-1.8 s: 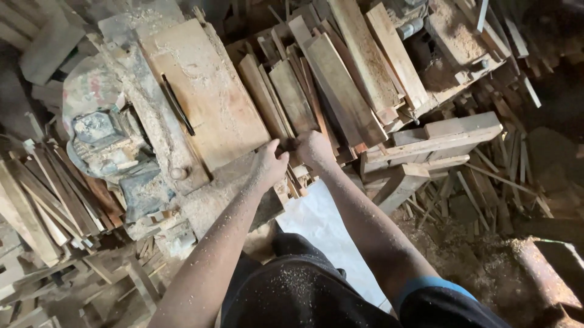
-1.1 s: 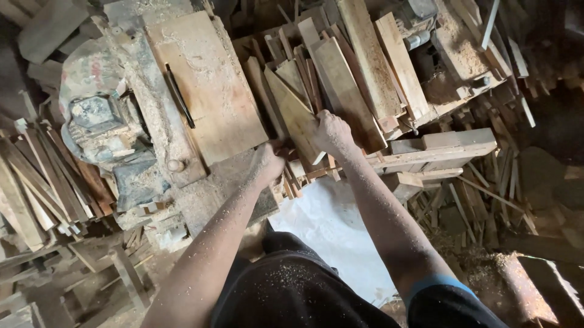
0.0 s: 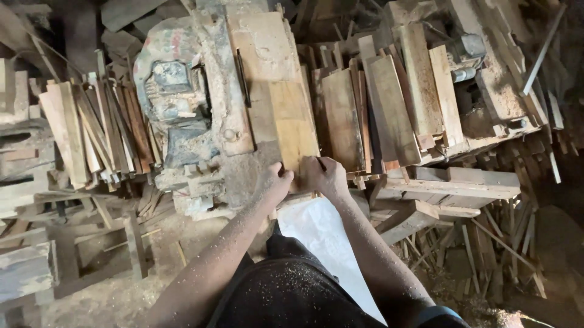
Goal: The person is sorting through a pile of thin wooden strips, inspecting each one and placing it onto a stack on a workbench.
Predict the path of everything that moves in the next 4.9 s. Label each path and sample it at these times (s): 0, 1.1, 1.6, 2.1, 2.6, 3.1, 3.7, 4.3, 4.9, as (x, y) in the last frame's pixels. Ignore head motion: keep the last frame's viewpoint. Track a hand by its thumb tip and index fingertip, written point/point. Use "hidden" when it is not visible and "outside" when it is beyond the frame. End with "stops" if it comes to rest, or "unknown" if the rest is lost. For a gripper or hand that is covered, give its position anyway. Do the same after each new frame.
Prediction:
wide wooden plank, yellowish on one face and brown on the other: (295, 132) (272, 149) (277, 154) (309, 112) (274, 163) (268, 155) (271, 141) (266, 125) (267, 113)
left hand: (293, 174)/(285, 179) (267, 192)/(261, 190) (275, 194)/(269, 190) (281, 152)/(265, 131) (277, 202)/(265, 196) (284, 220)/(260, 182) (269, 212)/(260, 173) (267, 190)/(259, 157) (261, 172)/(258, 142)
right hand: (309, 160)/(311, 167) (277, 147)/(283, 140) (300, 152)/(294, 140) (304, 121)/(302, 121) (276, 146)/(286, 141) (273, 142)/(278, 136) (276, 131)/(280, 129) (266, 119)/(272, 121) (276, 126)/(280, 127)

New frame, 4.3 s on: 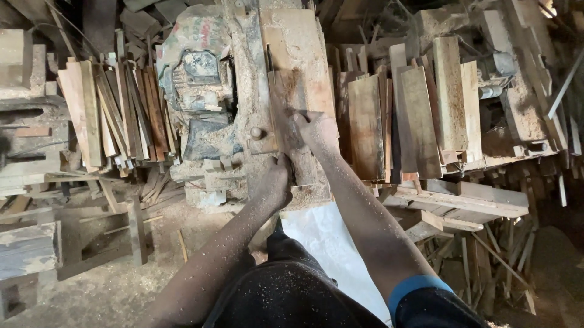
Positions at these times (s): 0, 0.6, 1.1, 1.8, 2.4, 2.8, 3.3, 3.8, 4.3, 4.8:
wide wooden plank, yellowish on one face and brown on the other: (292, 127) (291, 114) (289, 97) (296, 157) (314, 135) (297, 159) (297, 157) (297, 152) (298, 141) (298, 129)
left hand: (287, 192)/(281, 158) (282, 174)/(281, 143) (279, 152)/(280, 132) (291, 198)/(279, 191) (304, 186)/(297, 187) (309, 219)/(280, 185) (297, 223)/(284, 181) (296, 221)/(282, 178) (295, 206)/(284, 168) (287, 191)/(285, 155)
right hand: (289, 119)/(294, 122) (295, 126)/(299, 127) (292, 110)/(298, 110) (299, 167)/(306, 158) (329, 127)/(325, 140) (297, 148)/(301, 142) (296, 145)/(299, 142) (296, 140)/(299, 136) (297, 125)/(299, 123) (297, 117)/(300, 114)

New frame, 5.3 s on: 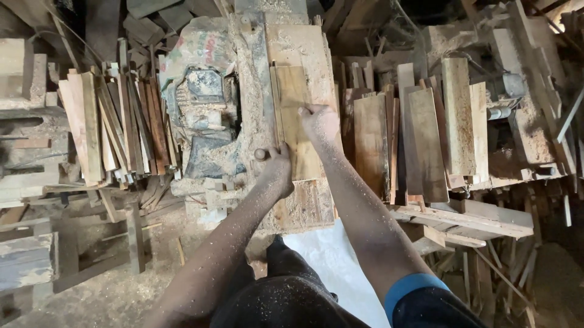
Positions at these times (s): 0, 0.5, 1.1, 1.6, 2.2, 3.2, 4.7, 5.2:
wide wooden plank, yellowish on one face and brown on the other: (297, 123) (302, 179) (349, 148) (344, 178) (318, 180) (296, 168) (291, 118) (289, 106)
thin tan wooden strip: hidden hidden (322, 147) (325, 119) stops
left hand: (282, 178)/(282, 140) (297, 227)/(289, 214) (337, 185)/(320, 175) (319, 182)/(336, 167) (320, 178)/(301, 187) (296, 237)/(285, 197) (279, 180)/(282, 152) (282, 170)/(282, 142)
right hand: (300, 106)/(302, 105) (308, 167)/(316, 165) (354, 136)/(360, 135) (340, 149)/(349, 140) (320, 163)/(317, 165) (297, 154)/(301, 153) (287, 129)/(292, 129) (289, 113)/(299, 112)

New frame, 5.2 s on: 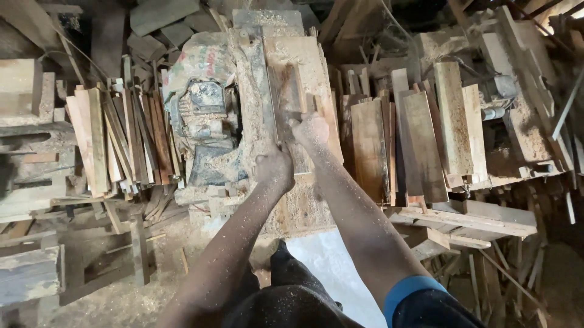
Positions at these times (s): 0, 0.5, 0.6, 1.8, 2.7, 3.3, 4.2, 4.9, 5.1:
wide wooden plank, yellowish on one face and brown on the other: (288, 117) (304, 191) (307, 193) (299, 183) (297, 163) (294, 139) (301, 187) (339, 163) (343, 183)
left hand: (284, 179)/(283, 152) (297, 222)/(295, 232) (299, 218)/(296, 231) (304, 250)/(291, 207) (297, 226)/(286, 186) (290, 199)/(285, 164) (300, 218)/(287, 212) (321, 181)/(305, 171) (318, 186)/(329, 161)
right hand: (289, 123)/(298, 122) (326, 195)/(316, 180) (321, 199)/(316, 175) (297, 172)/(299, 172) (295, 155)/(297, 152) (291, 136)/(296, 134) (289, 182)/(297, 180) (339, 152)/(342, 150) (338, 162)/(342, 156)

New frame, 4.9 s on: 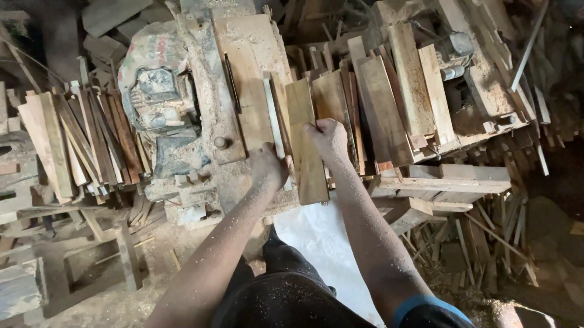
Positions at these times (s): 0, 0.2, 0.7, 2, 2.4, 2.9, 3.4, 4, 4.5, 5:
wide wooden plank, yellowish on one face and brown on the other: (307, 140) (304, 154) (284, 164) (268, 170) (263, 166) (263, 166) (263, 162) (261, 155) (259, 149) (257, 137)
thin whitish wooden strip: (276, 130) (267, 126) (267, 126) (267, 126) (279, 127) (288, 118) stops
left hand: (289, 159)/(273, 152) (279, 160)/(285, 133) (282, 163)/(268, 173) (266, 187)/(257, 186) (263, 189)/(255, 186) (264, 190)/(257, 187) (266, 193)/(257, 184) (275, 218)/(259, 177) (272, 212)/(259, 175) (271, 196)/(256, 164)
right hand: (305, 128)/(309, 127) (297, 134)/(302, 129) (280, 144)/(280, 150) (253, 151)/(257, 150) (275, 128)/(295, 120) (276, 127)/(285, 123) (261, 150)/(263, 144) (258, 144)/(261, 138) (258, 137)/(262, 132) (258, 143)/(263, 136)

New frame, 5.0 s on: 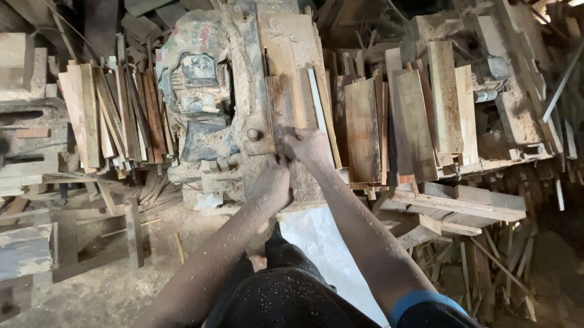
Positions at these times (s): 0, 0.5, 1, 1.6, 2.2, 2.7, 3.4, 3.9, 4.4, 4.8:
wide wooden plank, yellowish on one face and brown on the other: (283, 133) (283, 122) (284, 107) (283, 132) (304, 120) (287, 158) (286, 151) (286, 137) (283, 118) (280, 102)
left hand: (290, 193)/(280, 160) (291, 179)/(281, 151) (287, 164)/(280, 139) (296, 177)/(276, 159) (293, 173)/(277, 157) (301, 219)/(278, 184) (286, 215)/(280, 174) (285, 197)/(280, 159) (283, 174)/(277, 140) (275, 160)/(274, 132)
right hand: (282, 139)/(287, 133) (283, 134)/(289, 129) (282, 120)/(285, 116) (288, 148)/(290, 143) (306, 133)/(314, 148) (278, 145)/(281, 142) (281, 141)/(282, 140) (280, 127)/(281, 127) (278, 136)/(281, 136) (274, 118)/(276, 117)

